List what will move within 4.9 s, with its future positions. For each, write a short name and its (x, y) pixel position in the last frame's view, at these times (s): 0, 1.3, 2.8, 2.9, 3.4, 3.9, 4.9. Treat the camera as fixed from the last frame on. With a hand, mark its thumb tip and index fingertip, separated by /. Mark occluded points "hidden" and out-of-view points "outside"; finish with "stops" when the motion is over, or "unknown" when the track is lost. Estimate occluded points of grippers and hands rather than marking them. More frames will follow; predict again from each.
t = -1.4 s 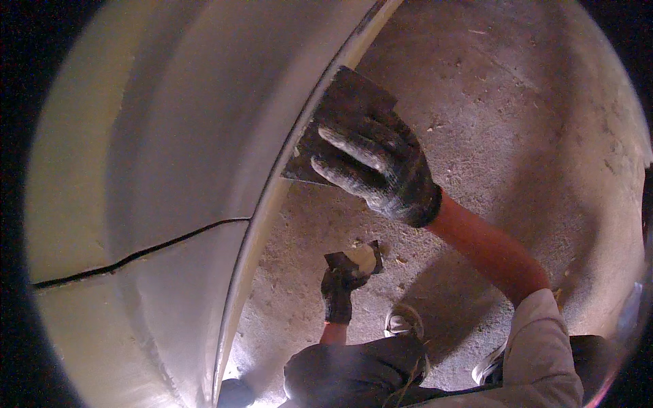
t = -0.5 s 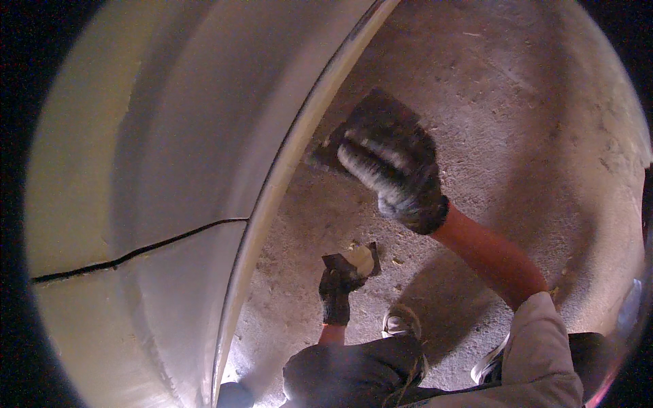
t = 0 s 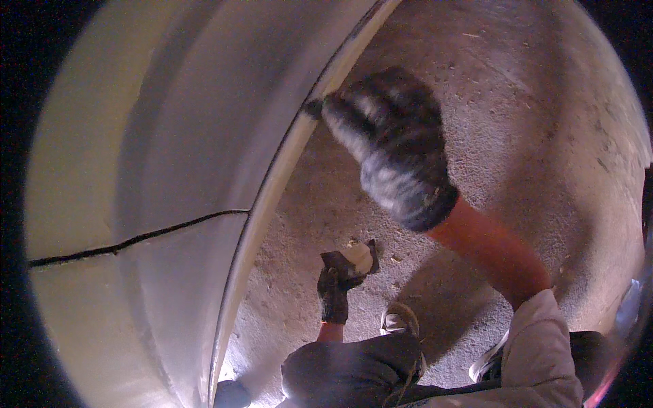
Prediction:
rectangular metal putty scraper: (362, 102) (321, 144) (322, 112) (328, 113) (415, 110) (387, 93) (353, 85)
right hand: (359, 143)/(331, 111) (317, 149)/(315, 183) (309, 127)/(328, 127) (325, 124)/(333, 133) (430, 91)/(421, 67) (409, 87)/(407, 65) (359, 127)/(333, 110)

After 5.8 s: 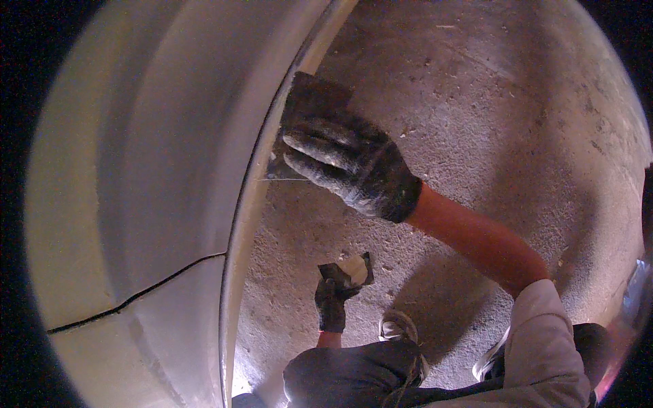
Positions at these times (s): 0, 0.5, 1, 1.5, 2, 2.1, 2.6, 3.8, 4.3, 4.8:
rectangular metal putty scraper: (309, 130) (313, 125) (329, 103) (317, 111) (382, 108) (408, 76) (397, 19) (320, 46) (324, 42) (324, 38)
metal scraper loaded with beige filler: (348, 271) (349, 272) (349, 272) (348, 270) (356, 220) (368, 196) (435, 151) (384, 167) (385, 161) (390, 160)
left hand: (330, 279)/(335, 271) (328, 281)/(335, 272) (330, 281)/(336, 274) (330, 281)/(335, 274) (339, 228)/(344, 221) (346, 198)/(353, 193) (415, 141)/(420, 139) (366, 165)/(368, 160) (366, 164)/(368, 158) (374, 166)/(375, 163)
right hand: (321, 177)/(289, 161) (324, 174)/(296, 155) (322, 152)/(297, 124) (332, 141)/(325, 130) (393, 117)/(398, 95) (425, 75)/(423, 61) (411, 44)/(382, 11) (332, 78)/(303, 57) (337, 71)/(310, 51) (340, 67)/(312, 53)

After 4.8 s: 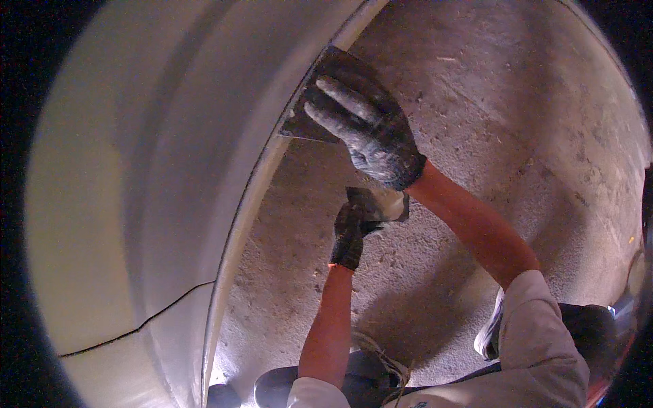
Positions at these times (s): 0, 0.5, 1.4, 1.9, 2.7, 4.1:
rectangular metal putty scraper: (326, 97) (316, 120) (363, 73) (303, 143) (439, 134) (367, 74)
metal scraper loaded with beige filler: (379, 204) (374, 212) (379, 204) (400, 196) (370, 137) (373, 234)
left hand: (362, 209)/(365, 204) (356, 205)/(362, 199) (356, 206)/(364, 200) (347, 208)/(358, 194) (370, 175)/(337, 155) (346, 232)/(348, 227)
right hand: (339, 128)/(312, 115) (332, 151)/(300, 136) (380, 106)/(354, 71) (316, 180)/(287, 154) (438, 156)/(430, 139) (366, 109)/(346, 83)

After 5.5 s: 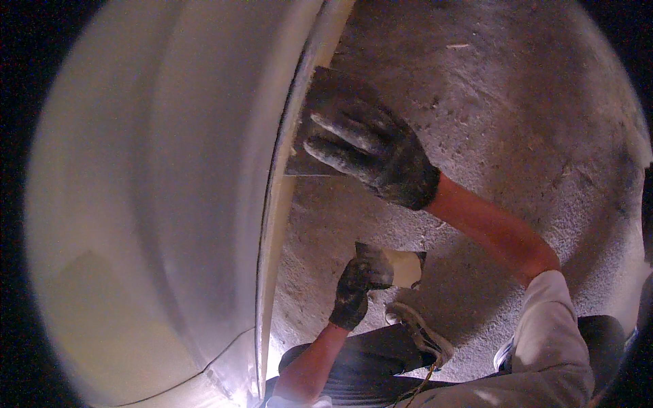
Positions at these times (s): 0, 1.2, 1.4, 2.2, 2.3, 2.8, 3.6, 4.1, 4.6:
rectangular metal putty scraper: (329, 122) (340, 92) (334, 79) (321, 129) (320, 132) (362, 89) (312, 193) (334, 107) (322, 149)
metal scraper loaded with beige filler: (393, 267) (394, 267) (394, 267) (395, 270) (394, 270) (393, 270) (397, 284) (392, 271) (395, 269)
right hand: (342, 159)/(309, 150) (354, 121)/(318, 110) (358, 109)/(318, 98) (338, 168)/(303, 158) (334, 174)/(300, 161) (376, 128)/(336, 99) (324, 212)/(299, 189) (343, 141)/(326, 120) (334, 190)/(297, 179)

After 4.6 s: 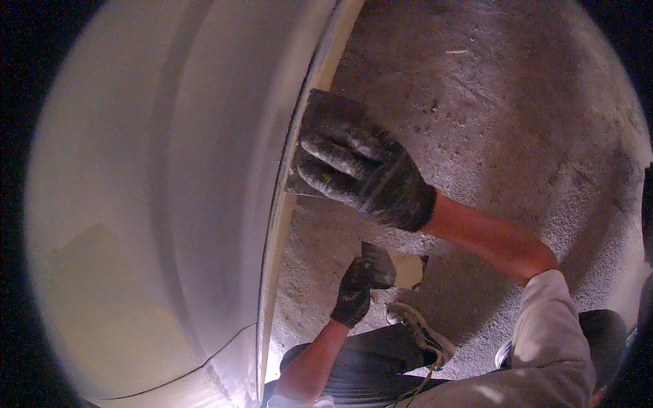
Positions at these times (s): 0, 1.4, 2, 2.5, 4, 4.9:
rectangular metal putty scraper: (325, 145) (352, 53) (360, 21) (362, 28) (407, 92) outside
metal scraper loaded with beige filler: (396, 267) (401, 260) (400, 258) (401, 258) (370, 210) outside
left hand: (370, 276)/(368, 259) (375, 260)/(379, 251) (374, 257)/(380, 252) (374, 255)/(381, 254) (319, 231)/(327, 216) (348, 42)/(284, 29)
right hand: (337, 184)/(303, 172) (369, 86)/(340, 68) (388, 52)/(348, 25) (383, 56)/(346, 33) (449, 108)/(429, 86) (472, 19)/outside

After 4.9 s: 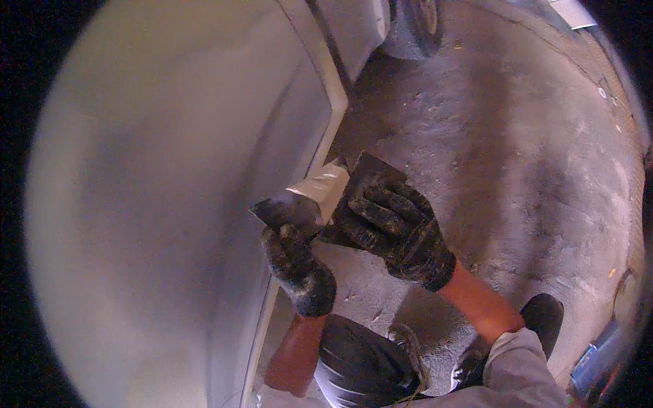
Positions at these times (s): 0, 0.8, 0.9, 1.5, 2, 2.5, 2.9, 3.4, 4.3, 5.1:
rectangular metal putty scraper: (361, 201) (348, 166) (346, 168) (329, 174) (328, 175) (323, 187) (323, 200) (325, 207) (319, 218) (342, 172)
metal scraper loaded with beige filler: (303, 202) (449, 218) (446, 220) (442, 228) (436, 232) (437, 234) (436, 232) (433, 239) (432, 247) (431, 240)
left hand: (305, 251)/(268, 224) (418, 234)/(416, 217) (416, 237)/(414, 220) (407, 241)/(410, 239) (401, 248)/(403, 240) (403, 260)/(399, 235) (405, 253)/(390, 227) (400, 256)/(396, 240) (399, 273)/(397, 254) (401, 250)/(404, 245)
right hand: (375, 235)/(351, 219) (347, 202)/(339, 180) (345, 202)/(336, 181) (333, 200)/(320, 189) (335, 200)/(320, 191) (333, 212)/(315, 204) (331, 220)/(313, 215) (327, 225)/(311, 221) (320, 234)/(307, 227) (350, 192)/(332, 186)

